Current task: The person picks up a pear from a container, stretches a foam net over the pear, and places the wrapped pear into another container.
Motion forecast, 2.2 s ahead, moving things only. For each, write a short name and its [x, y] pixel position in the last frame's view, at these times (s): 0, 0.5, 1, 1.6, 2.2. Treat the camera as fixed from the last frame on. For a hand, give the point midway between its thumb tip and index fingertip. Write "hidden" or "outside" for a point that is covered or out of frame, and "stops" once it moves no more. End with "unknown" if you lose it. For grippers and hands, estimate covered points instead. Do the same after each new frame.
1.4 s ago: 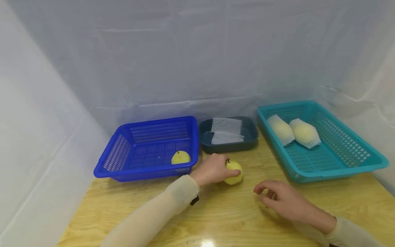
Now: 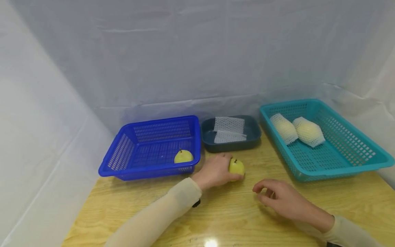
right hand: [248, 191] [247, 190] [245, 168] [238, 132] [232, 122]

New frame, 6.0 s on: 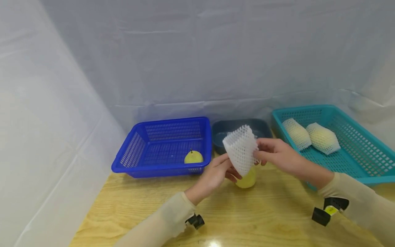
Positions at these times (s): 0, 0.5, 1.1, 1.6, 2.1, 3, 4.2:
white foam net sleeve: [241, 150] [245, 158] [251, 155] [248, 159] [246, 155] [245, 161] [245, 171]
left hand: [233, 157] [236, 161] [235, 161] [235, 161] [232, 161] [231, 165] [226, 172]
right hand: [244, 151] [239, 154] [240, 157] [241, 153] [246, 152] [248, 159] [248, 169]

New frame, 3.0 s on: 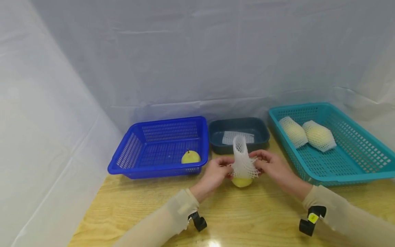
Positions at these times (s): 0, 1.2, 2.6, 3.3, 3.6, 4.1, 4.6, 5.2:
yellow pear: [242, 176] [242, 176] [242, 176] [242, 175] [242, 174] [242, 171] stops
white foam net sleeve: [243, 160] [242, 170] [242, 173] [242, 171] [242, 171] [241, 167] stops
left hand: [228, 165] [223, 172] [222, 180] [234, 173] [233, 172] [232, 169] [233, 169] [235, 169]
right hand: [245, 158] [246, 168] [247, 171] [244, 172] [241, 171] [241, 168] stops

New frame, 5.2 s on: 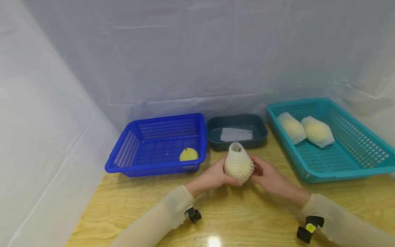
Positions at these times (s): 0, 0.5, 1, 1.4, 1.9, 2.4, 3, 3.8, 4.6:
left hand: [233, 166] [232, 161] [232, 160] [232, 157] [231, 156] [230, 156] [233, 160] [229, 156] [228, 155]
right hand: [240, 163] [238, 154] [237, 154] [238, 154] [239, 154] [238, 156] [234, 159] [238, 157] [240, 155]

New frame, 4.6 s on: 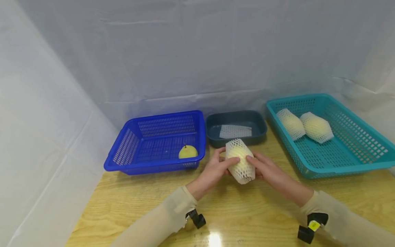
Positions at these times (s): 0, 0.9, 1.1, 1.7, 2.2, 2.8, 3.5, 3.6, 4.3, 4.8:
left hand: [227, 152] [228, 152] [229, 153] [232, 154] [231, 155] [232, 155] [233, 160] [233, 160] [234, 161] [236, 163]

